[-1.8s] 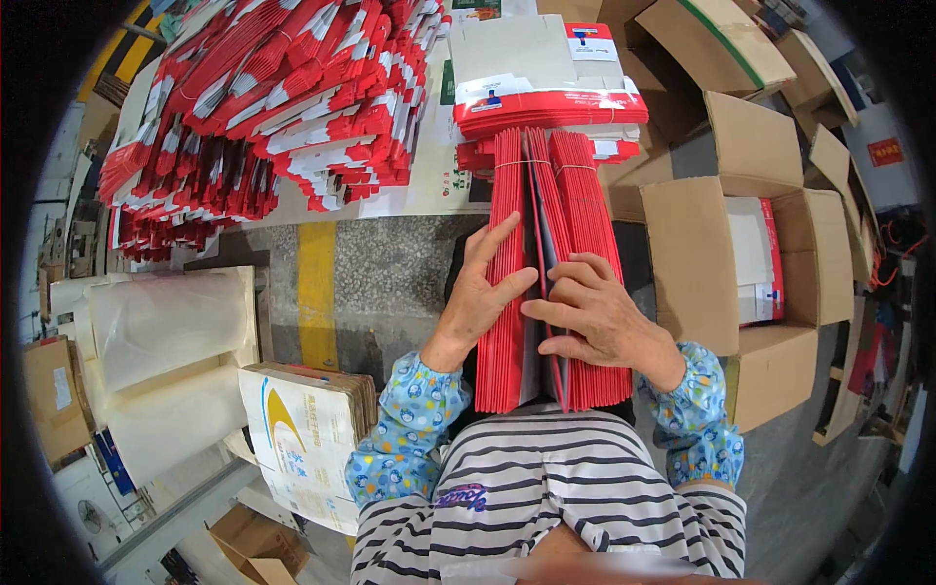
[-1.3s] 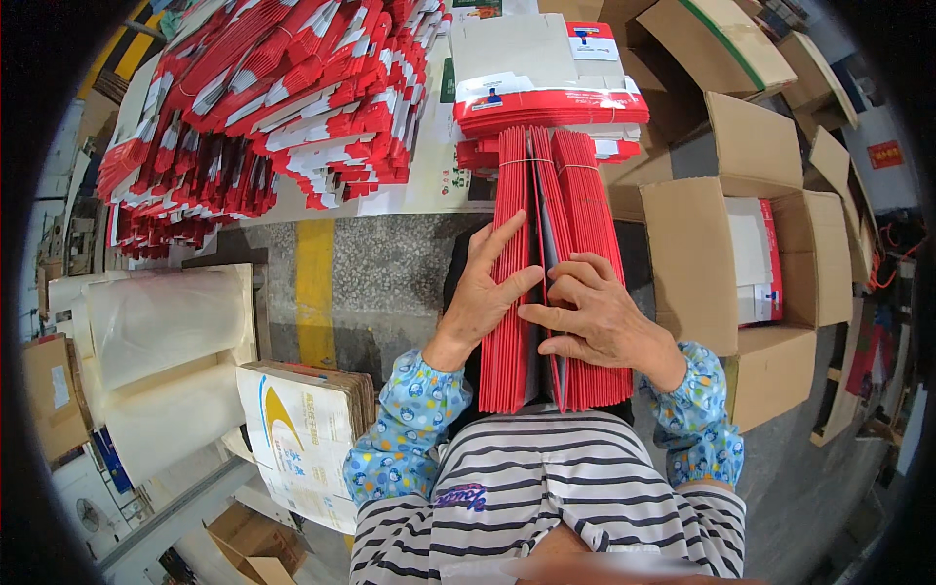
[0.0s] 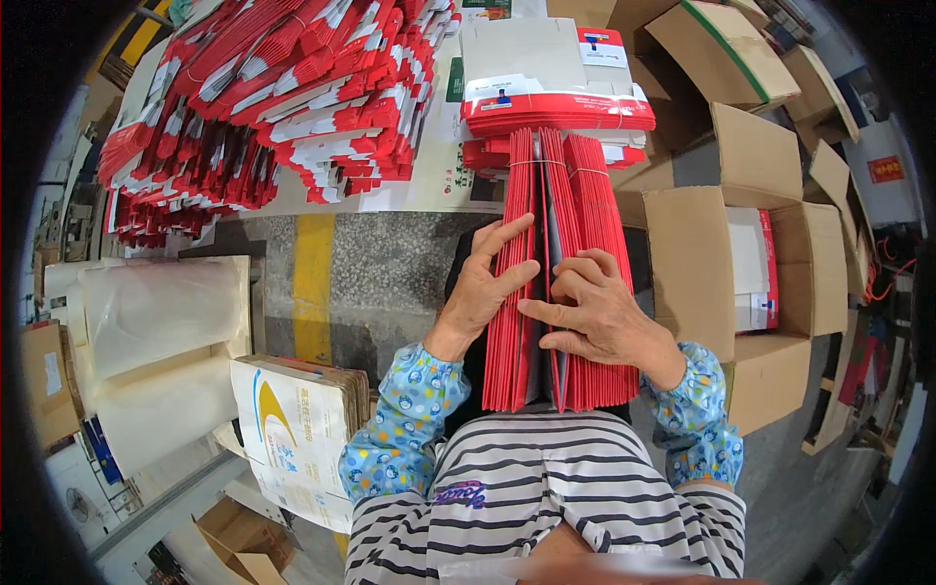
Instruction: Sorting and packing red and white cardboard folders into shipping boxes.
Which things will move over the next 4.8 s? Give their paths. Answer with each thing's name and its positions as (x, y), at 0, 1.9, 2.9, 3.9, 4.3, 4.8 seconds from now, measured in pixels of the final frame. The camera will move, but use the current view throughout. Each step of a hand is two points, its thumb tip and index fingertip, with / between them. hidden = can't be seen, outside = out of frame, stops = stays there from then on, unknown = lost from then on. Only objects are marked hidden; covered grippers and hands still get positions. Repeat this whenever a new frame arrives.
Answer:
tied bundle of red and white folders: (526, 271) (542, 271) stops
left hand: (537, 271)/(529, 222) (536, 260)/(522, 214) (535, 263)/(519, 216) (532, 253)/(525, 217) (530, 253)/(524, 217) (523, 256)/(517, 218)
right hand: (542, 350)/(526, 309) (543, 345)/(528, 302) (545, 341)/(540, 302) (542, 345)/(529, 301) (544, 342)/(532, 300) (546, 339)/(548, 300)

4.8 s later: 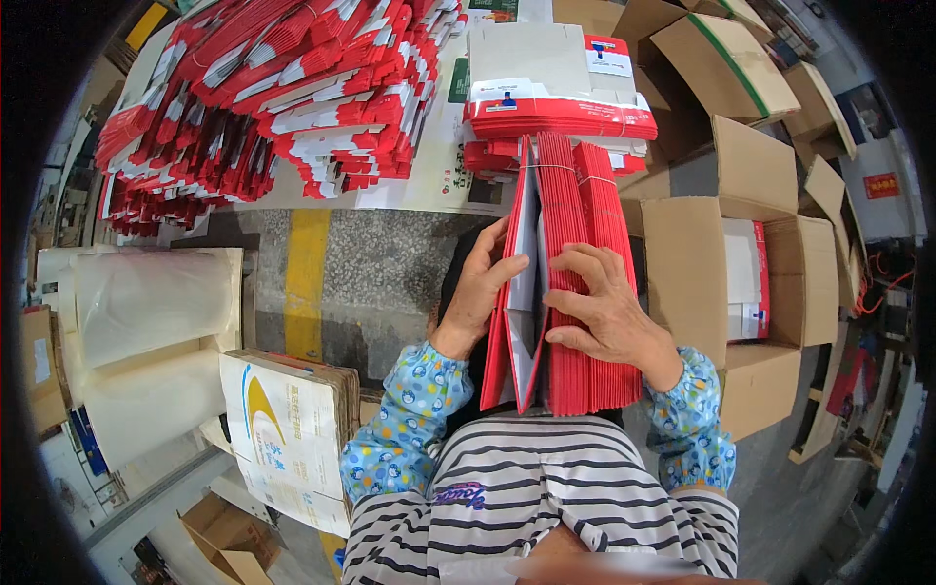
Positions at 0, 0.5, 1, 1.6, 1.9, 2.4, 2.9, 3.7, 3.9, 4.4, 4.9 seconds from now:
tied bundle of red and white folders: (544, 272) (547, 276) (550, 275) (550, 275) (531, 278) (478, 284) (483, 254) (511, 353) (510, 352) (521, 355) (388, 228)
tied bundle of red and white folders: (611, 263) (613, 265) (612, 264) (608, 272) (604, 285) (589, 282) (786, 104) (524, 241) (522, 237) (548, 212) (579, 248)
left hand: (524, 257)/(518, 220) (532, 255)/(526, 220) (532, 256)/(526, 220) (546, 253)/(545, 208) (543, 271)/(542, 243) (462, 270)/(434, 222) (366, 254)/(372, 217) (425, 269)/(435, 262) (434, 273)/(435, 263) (444, 269)/(427, 234) (410, 310)/(407, 282)
right hand: (546, 339)/(548, 300) (539, 344)/(529, 301) (539, 341)/(535, 302) (574, 294)/(574, 268) (581, 258)/(593, 254) (595, 280)/(614, 268) (835, 236)/(871, 174) (619, 267)/(617, 261) (635, 254)/(644, 230) (644, 227)/(651, 199) (638, 317)/(644, 260)

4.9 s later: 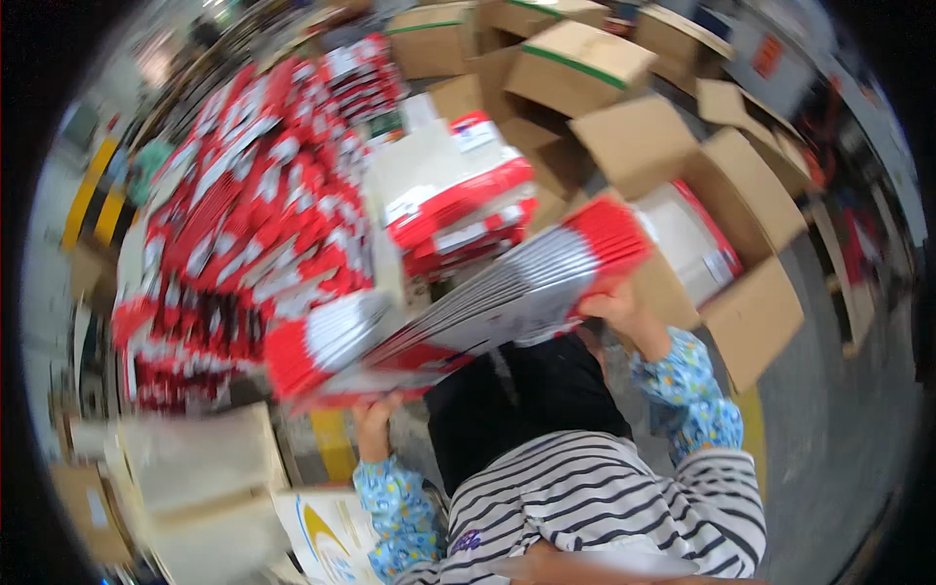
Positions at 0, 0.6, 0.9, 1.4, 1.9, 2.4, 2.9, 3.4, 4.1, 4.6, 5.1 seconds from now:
tied bundle of red and white folders: (351, 344) (485, 307) (760, 248) (701, 224) (670, 270) (662, 272) (674, 257) (667, 266) (705, 238) stops
tied bundle of red and white folders: (497, 300) (498, 268) (641, 137) (733, 186) (699, 251) (693, 254) (696, 241) (693, 246) (689, 227) stops
left hand: (394, 400)/(386, 381) (373, 361)/(348, 326) (499, 157)/(474, 125) (699, 148)/(691, 135) (680, 211)/(664, 211) (639, 234)/(648, 202) (646, 222)/(651, 214) (635, 238)/(637, 237) (400, 239)/(396, 254) (413, 241)/(408, 251) (417, 241)/(411, 246)
right hand: (572, 327)/(560, 280) (569, 302)/(585, 235) (765, 185)/(761, 164) (790, 229)/(787, 223) (738, 270)/(732, 281) (730, 280)/(741, 297) (696, 278)/(699, 268) (674, 305)/(677, 295) (516, 150)/(523, 152) (488, 137)/(509, 143) (481, 129)/(492, 134)

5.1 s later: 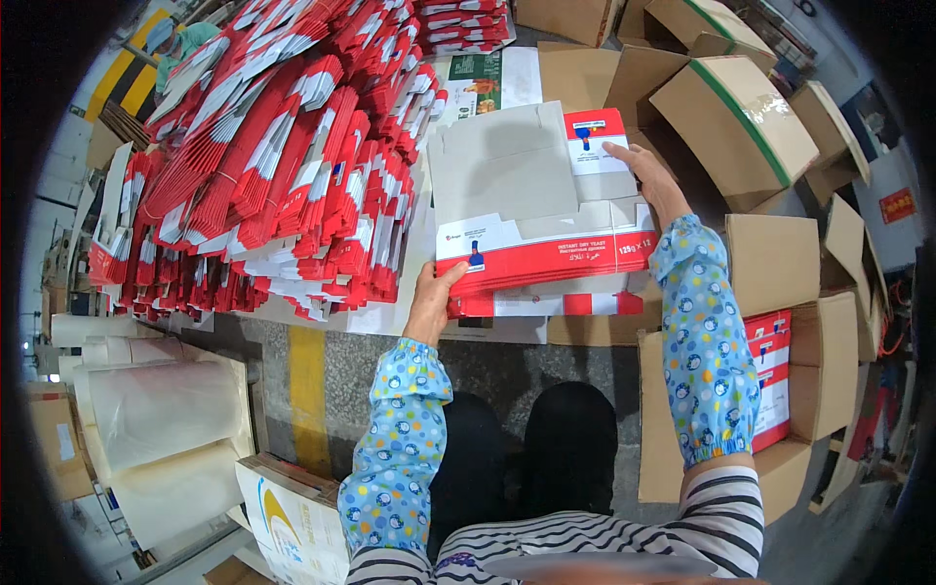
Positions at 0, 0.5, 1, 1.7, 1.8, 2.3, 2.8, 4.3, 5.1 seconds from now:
tied bundle of red and white folders: (524, 202) (517, 204) (510, 219) (480, 429) (476, 438) (464, 454) (463, 537) (468, 460) (294, 475)
tied bundle of red and white folders: (598, 149) (597, 139) (631, 143) (693, 278) (709, 296) (655, 345) (531, 493) (647, 299) (572, 546)
left hand: (464, 264)/(453, 258) (451, 261)/(440, 257) (415, 284)/(409, 261) (379, 442)/(382, 417) (382, 441)/(383, 414) (399, 468)/(391, 440) (364, 516)/(405, 478) (478, 506)/(499, 502) (246, 458)/(214, 389)
right hand: (601, 147)/(608, 153) (598, 134)/(600, 135) (637, 135)/(636, 134) (821, 351)/(819, 305) (823, 384)/(834, 347) (755, 480)/(792, 440) outside (730, 447)/(780, 392) outside

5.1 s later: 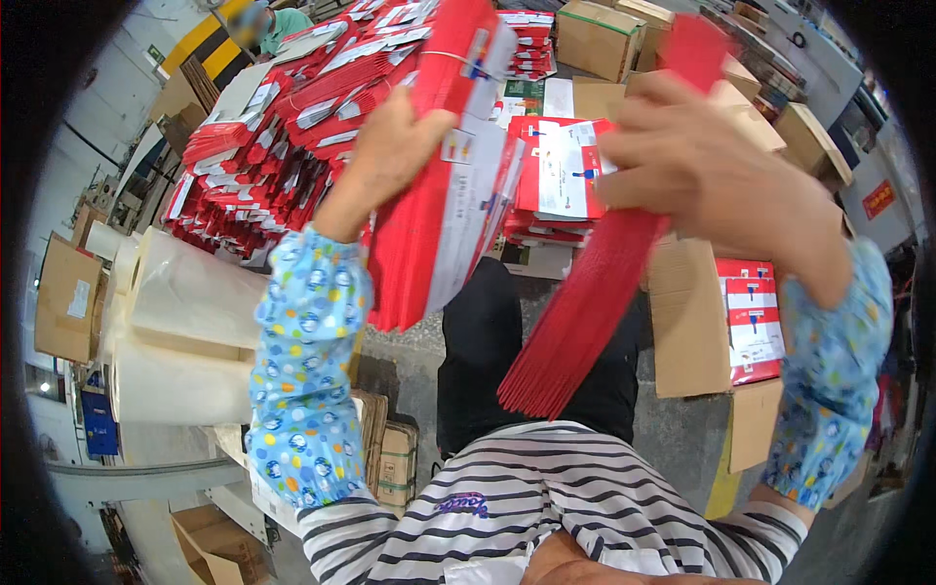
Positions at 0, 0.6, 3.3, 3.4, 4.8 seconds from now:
tied bundle of red and white folders: (439, 168) (495, 220) (540, 289) (543, 289) (531, 298)
tied bundle of red and white folders: (617, 241) (559, 237) (575, 294) (577, 294) (579, 303)
left hand: (448, 113)/(422, 107) (531, 137)/(508, 124) (546, 298)/(535, 266) (546, 301)/(534, 267) (558, 240)/(559, 204)
right hand: (644, 200)/(618, 188) (569, 197)/(542, 203) (604, 313)/(579, 292) (606, 318)/(580, 293) (586, 242)/(590, 229)

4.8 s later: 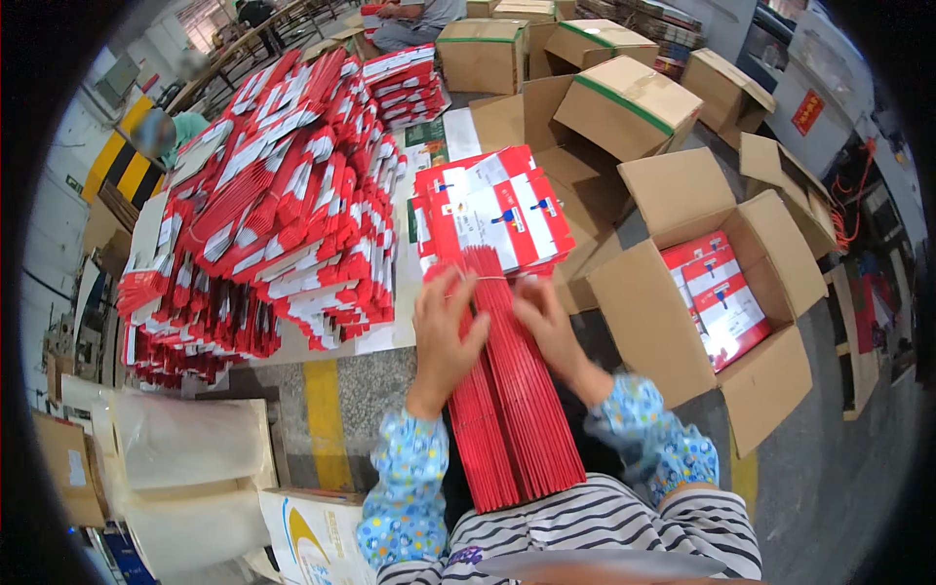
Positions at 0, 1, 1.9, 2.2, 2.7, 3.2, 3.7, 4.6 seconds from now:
tied bundle of red and white folders: (475, 392) (456, 384) (451, 387) (453, 385) (450, 387) (455, 383) (450, 385) (447, 386)
tied bundle of red and white folders: (526, 377) (506, 380) (500, 384) (500, 385) (498, 385) (500, 382) stops
left hand: (484, 321)/(472, 282) (524, 428)/(520, 405) (520, 431)/(511, 407) (522, 439)/(511, 409) (520, 437)/(502, 409) (519, 436)/(510, 404) (516, 433)/(498, 408) (511, 427)/(495, 407)
right hand: (514, 309)/(515, 289) (568, 402)/(561, 381) (549, 427)/(544, 415) (541, 438)/(542, 421) (559, 425)/(550, 412) (526, 453)/(539, 426) (562, 425)/(555, 414) (560, 428)/(556, 414)

